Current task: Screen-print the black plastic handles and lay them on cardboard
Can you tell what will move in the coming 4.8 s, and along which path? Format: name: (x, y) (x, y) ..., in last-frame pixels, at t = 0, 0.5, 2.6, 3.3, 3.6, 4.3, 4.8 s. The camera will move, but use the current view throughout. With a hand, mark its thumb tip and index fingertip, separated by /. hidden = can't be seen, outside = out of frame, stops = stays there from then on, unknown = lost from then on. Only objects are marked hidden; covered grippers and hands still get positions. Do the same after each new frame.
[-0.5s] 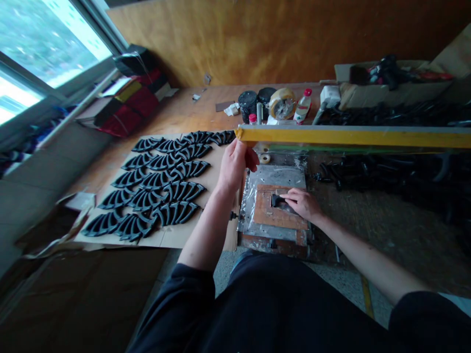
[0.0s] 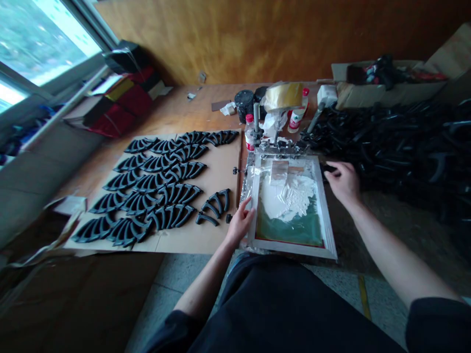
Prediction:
aluminium screen-printing frame: (289, 204) (288, 204) (315, 152) stops
ink-covered squeegee: (279, 174) (280, 212) (284, 134) stops
black plastic handle: (212, 208) (212, 208) (212, 208) (200, 205) (186, 204) (197, 141) hidden
black plastic handle: (206, 219) (206, 219) (206, 219) (199, 212) (192, 212) (200, 149) hidden
black plastic handle: hidden hidden hidden (195, 219) (188, 219) (195, 153) hidden
black plastic handle: hidden hidden (327, 186) (289, 200) (285, 202) (285, 202) (279, 206)
black plastic handle: (226, 197) (226, 197) (226, 197) (225, 196) (222, 194) (231, 150) (230, 149)
black plastic handle: (219, 201) (219, 201) (219, 201) (218, 199) (215, 198) (224, 151) (223, 150)
right hand: (320, 173)/(322, 163) (289, 210)/(282, 215) (322, 190)/(323, 185) (259, 205)/(256, 205) (223, 211)/(223, 209) (232, 185)/(230, 183) (271, 209)/(265, 195)

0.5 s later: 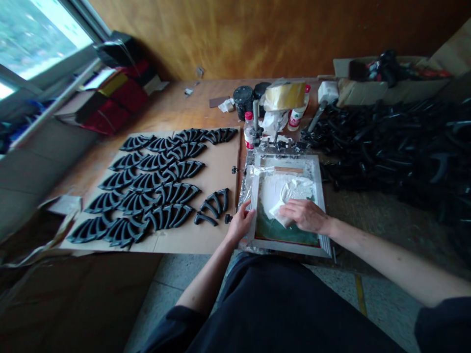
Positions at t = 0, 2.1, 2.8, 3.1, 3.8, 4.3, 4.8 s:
aluminium screen-printing frame: (288, 203) (316, 152) (316, 152) (316, 152) (316, 152) (316, 152) (318, 174)
ink-covered squeegee: (280, 213) (286, 133) stops
black plastic handle: (210, 208) (210, 208) (200, 207) (188, 207) (199, 142) hidden hidden
black plastic handle: (205, 218) (205, 218) (198, 212) (190, 213) (198, 148) hidden hidden
black plastic handle: hidden hidden (194, 220) (187, 221) (193, 151) hidden hidden
black plastic handle: hidden (327, 185) (289, 200) (285, 201) (285, 201) (279, 206) (282, 203)
black plastic handle: (224, 197) (224, 197) (224, 196) (221, 194) (230, 148) stops
black plastic handle: (218, 201) (218, 201) (217, 199) (214, 198) (223, 149) stops
right hand: (289, 211)/(282, 215) (323, 190)/(324, 185) (259, 205)/(256, 205) (222, 211)/(222, 209) (231, 185)/(230, 182) (271, 209)/(264, 196) (306, 192)/(301, 190)

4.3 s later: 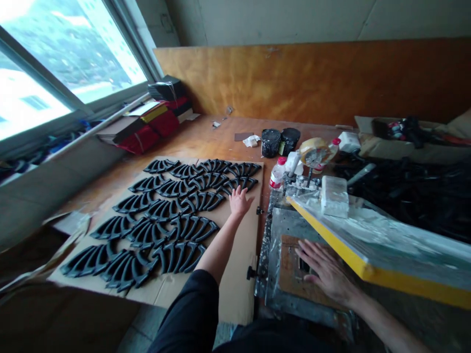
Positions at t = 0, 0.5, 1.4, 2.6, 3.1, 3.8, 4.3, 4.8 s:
aluminium screen-printing frame: (372, 235) (372, 245) (317, 261) (451, 265) (451, 265) (451, 265) (451, 265) (446, 251)
ink-covered squeegee: (335, 197) (335, 197) (333, 286) (339, 196) stops
black plastic handle: (309, 264) (318, 264) hidden (294, 270) (242, 237) stops
black plastic handle: hidden hidden hidden hidden hidden (354, 250) (360, 255) (318, 256)
left hand: (253, 196)/(247, 188) (301, 228)/(312, 226) (283, 263)/(276, 251) (313, 273)/(315, 282) (251, 238)/(244, 242) (337, 321)/(333, 304) (322, 299)/(323, 279) (304, 214)/(299, 201)
right hand: (305, 271)/(297, 252) (348, 257)/(340, 252) (328, 280)/(322, 284) (312, 281)/(311, 280) unknown

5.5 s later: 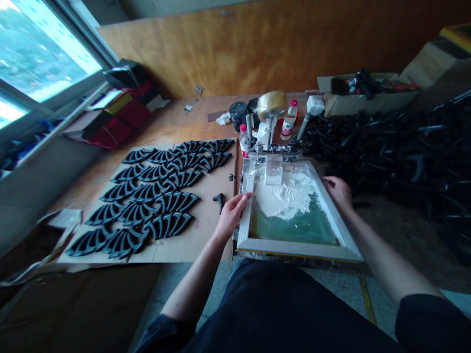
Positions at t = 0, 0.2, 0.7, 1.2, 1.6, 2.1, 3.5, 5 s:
aluminium screen-printing frame: (288, 206) (283, 207) (284, 206) (284, 208) (321, 150) (311, 159) (287, 208) (305, 186)
ink-covered squeegee: (274, 171) (274, 171) (279, 217) (272, 183) (275, 138) stops
black plastic handle: hidden hidden hidden hidden (278, 207) (245, 208) (213, 205) (213, 205)
left hand: (247, 195)/(251, 193) (252, 210)/(247, 199) (252, 210)/(248, 202) (251, 207)/(247, 198) (229, 156)/(246, 157) (248, 205)/(252, 213) (246, 201)/(250, 195) (230, 169)/(247, 171)
right hand: (319, 176)/(315, 173) (287, 177)/(288, 162) (285, 213)/(278, 217) (273, 191)/(267, 179) (296, 187)/(301, 189) (294, 202)/(288, 202) (309, 177)/(309, 175) (316, 162)/(314, 165)

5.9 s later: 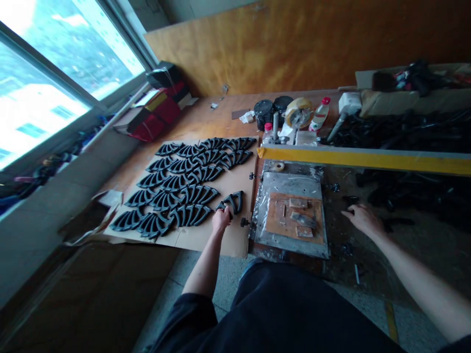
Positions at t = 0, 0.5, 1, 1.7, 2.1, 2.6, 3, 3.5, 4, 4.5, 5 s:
aluminium screen-printing frame: (353, 160) (358, 159) (306, 215) (304, 213) (306, 214) (361, 159) (355, 158) (355, 158) (359, 160) (304, 211) (304, 211)
ink-covered squeegee: (306, 139) (306, 139) (306, 139) (295, 213) (297, 184) (307, 139) (307, 139) (307, 139) (307, 139) (300, 183) (301, 216)
black plastic handle: (352, 202) (295, 210) hidden hidden hidden (298, 211) (270, 213) (224, 216) stops
black plastic handle: hidden hidden hidden hidden hidden hidden hidden (346, 210) (298, 212) hidden hidden
left hand: (230, 206)/(231, 213) (250, 165)/(256, 173) (270, 207)/(270, 199) (271, 212)/(268, 205) (272, 211)/(266, 198) (264, 162)/(275, 163) (271, 214)/(272, 220) (232, 212)/(232, 224) (259, 154)/(278, 158) (273, 217)/(268, 205) (272, 217)/(268, 206)
right hand: (345, 210)/(350, 213) (303, 211)/(293, 207) unknown

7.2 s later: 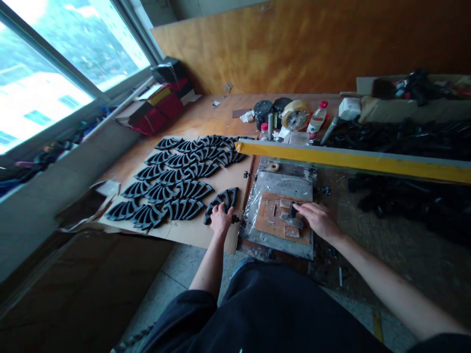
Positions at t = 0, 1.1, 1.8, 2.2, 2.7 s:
aluminium screen-printing frame: (339, 160) (339, 160) (351, 175) (300, 215) (294, 214)
ink-covered squeegee: (298, 139) (298, 139) (298, 139) (298, 139) (282, 216)
black plastic handle: (234, 195) (241, 173) stops
black plastic handle: (227, 198) (235, 173) stops
black plastic handle: (222, 202) (229, 174) stops
black plastic handle: (214, 209) (221, 175) stops
black plastic handle: (211, 218) (214, 179) stops
black plastic handle: (297, 211) (281, 210) (287, 211) hidden hidden
left hand: (231, 208)/(224, 204) (237, 182)/(231, 178) (247, 149)/(253, 152) (259, 197)/(262, 195) (260, 210)/(259, 202)
right hand: (306, 212)/(296, 205) (277, 211)/(273, 209) (275, 234)/(271, 221) (336, 183)/(336, 179) (291, 216)/(286, 219)

